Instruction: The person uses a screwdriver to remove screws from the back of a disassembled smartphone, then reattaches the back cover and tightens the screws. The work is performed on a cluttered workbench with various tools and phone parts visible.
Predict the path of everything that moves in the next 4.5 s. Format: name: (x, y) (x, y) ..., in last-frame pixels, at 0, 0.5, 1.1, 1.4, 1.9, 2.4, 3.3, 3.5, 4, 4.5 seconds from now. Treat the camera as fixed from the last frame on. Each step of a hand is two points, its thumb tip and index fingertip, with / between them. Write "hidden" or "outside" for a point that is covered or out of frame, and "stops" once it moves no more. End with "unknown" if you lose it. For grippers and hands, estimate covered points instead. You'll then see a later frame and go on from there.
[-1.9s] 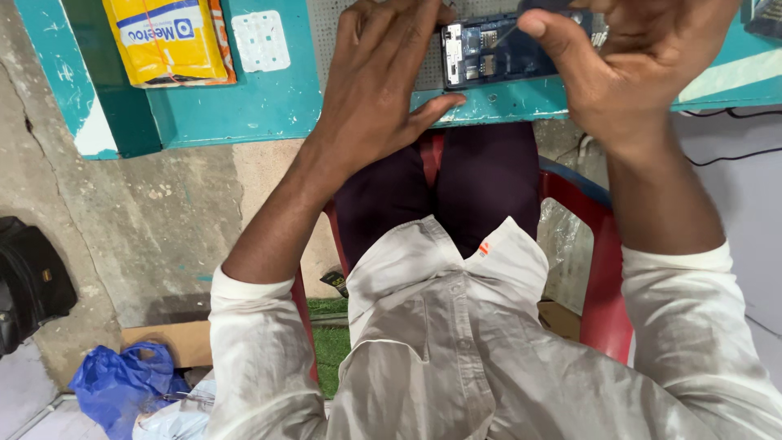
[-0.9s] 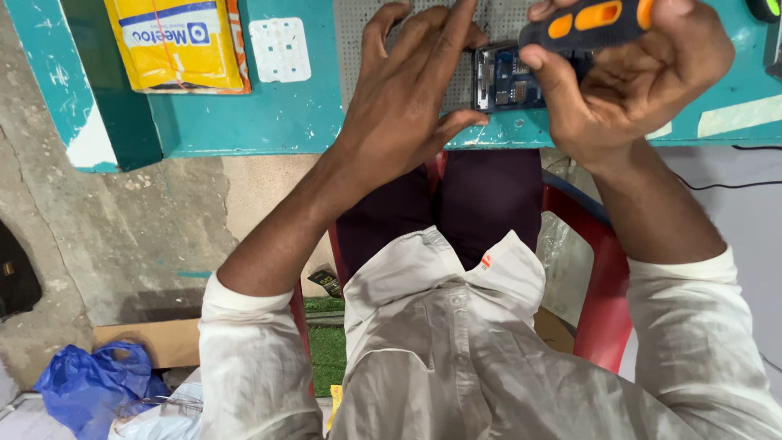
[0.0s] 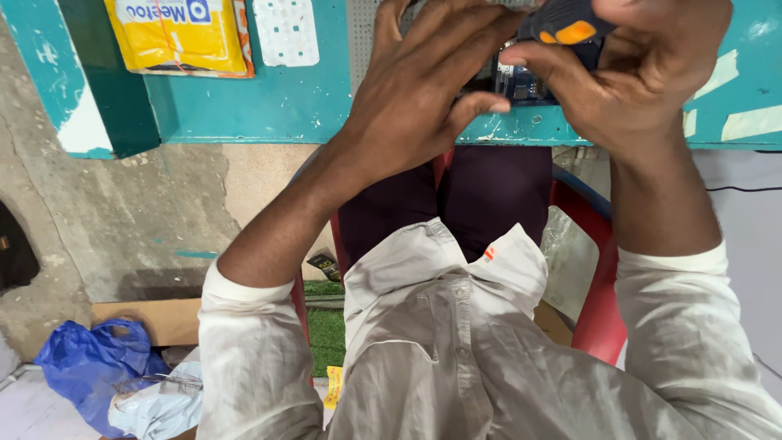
dark blue keypad phone: (538, 81) (524, 83) (542, 68) (561, 43) (551, 68) (542, 72) (558, 63) (566, 64) (561, 67) (577, 39)
black and orange screwdriver: (556, 24) (536, 34) (535, 12) (534, 9) (541, 8) (556, 9) (569, 8) (561, 4) (574, 9) (564, 9)
left hand: (502, 111)/(516, 15) (491, 60)/(507, 31) (521, 84)/(509, 44) (525, 105)/outside (508, 111)/outside (509, 108)/outside (520, 103)/outside (520, 105)/outside (521, 102)/outside (520, 95)/outside
right hand: (519, 71)/(598, 6) (504, 65)/(561, 20) (546, 19)/(565, 13) (515, 64)/(563, 1) (553, 22)/outside (521, 29)/outside (551, 25)/outside (566, 20)/outside (551, 31)/outside (530, 38)/outside

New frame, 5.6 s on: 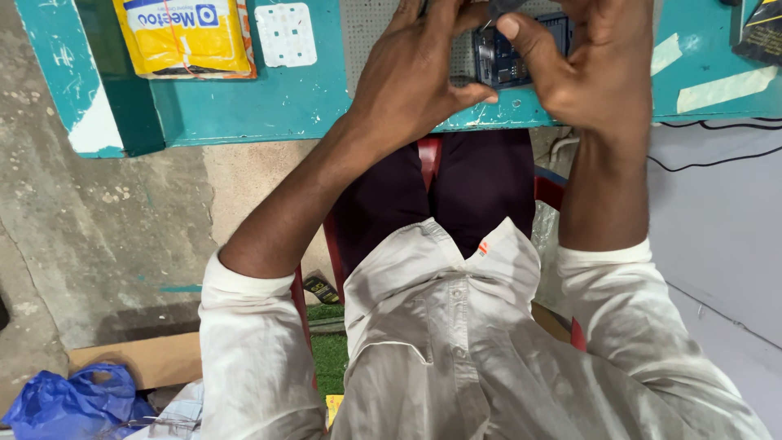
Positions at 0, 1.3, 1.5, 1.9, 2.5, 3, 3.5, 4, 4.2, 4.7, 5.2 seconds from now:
dark blue keypad phone: (519, 59) (532, 47) (518, 65) (523, 61) (539, 46) (550, 40) (544, 34) (557, 27) (545, 20) (553, 43) (542, 43)
black and orange screwdriver: (503, 7) (519, 9) (523, 10) (535, 6) hidden hidden hidden (637, 22) (627, 16) (624, 18) (642, 18)
left hand: (489, 94)/outside (488, 106)/outside (488, 106)/outside (489, 110)/outside (487, 95)/outside (483, 87)/outside (480, 71)/outside (490, 70)/outside (496, 82)/(527, 1) (468, 63)/(511, 37) (454, 43)/(511, 30)
right hand: (513, 27)/outside (498, 54)/outside (514, 49)/outside (521, 32)/outside outside (715, 2)/(733, 9) (687, 24)/outside (662, 8)/outside outside/(678, 17) outside/(664, 32) outside/(644, 17)

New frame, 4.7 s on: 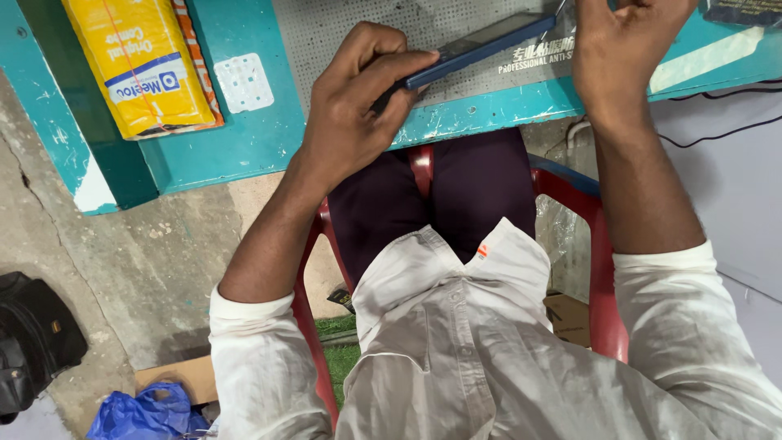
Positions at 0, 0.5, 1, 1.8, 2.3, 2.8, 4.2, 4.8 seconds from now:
dark blue keypad phone: (477, 53) (463, 56) (443, 87) (414, 90) (427, 100) (434, 105) (421, 106) (415, 111)
black and orange screwdriver: (560, 10) (570, 9) (583, 9) stops
left hand: (403, 84)/(429, 56) (383, 69)/(423, 52) (395, 64)/(407, 40) (426, 115)/(375, 17) (446, 138)/(393, 34) (460, 147)/(415, 55) (409, 121)/(387, 44) (398, 121)/(379, 51)
right hand: outside/(611, 14) outside/(580, 5) (451, 128)/(449, 84) (444, 125)/(437, 100) (455, 140)/(455, 125) (448, 142)/(464, 133) (426, 169)/(433, 78) (419, 172)/(425, 78)

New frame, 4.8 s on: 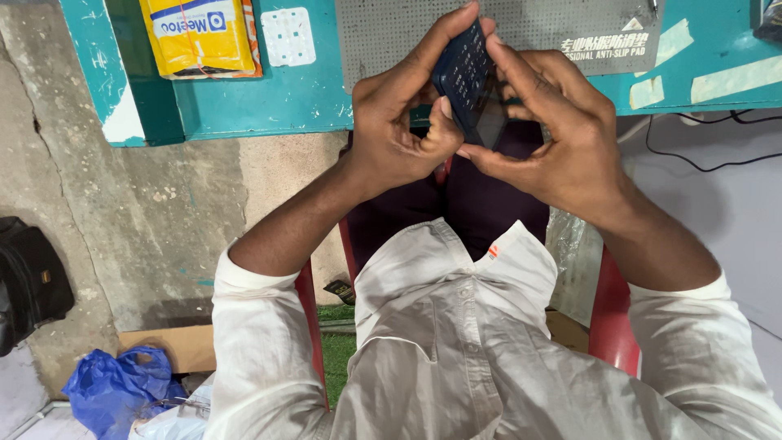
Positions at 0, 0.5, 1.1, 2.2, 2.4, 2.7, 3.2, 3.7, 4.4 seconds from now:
dark blue keypad phone: (472, 86) (484, 50) outside outside outside outside outside outside outside
left hand: (452, 95)/(451, 16) (469, 45)/outside outside outside (462, 18)/outside (459, 24)/outside (458, 20)/outside outside outside
right hand: (462, 153)/(490, 50) (472, 132)/(502, 19) (470, 65)/outside (507, 20)/outside (518, 13)/outside (534, 14)/outside (545, 15)/outside outside outside

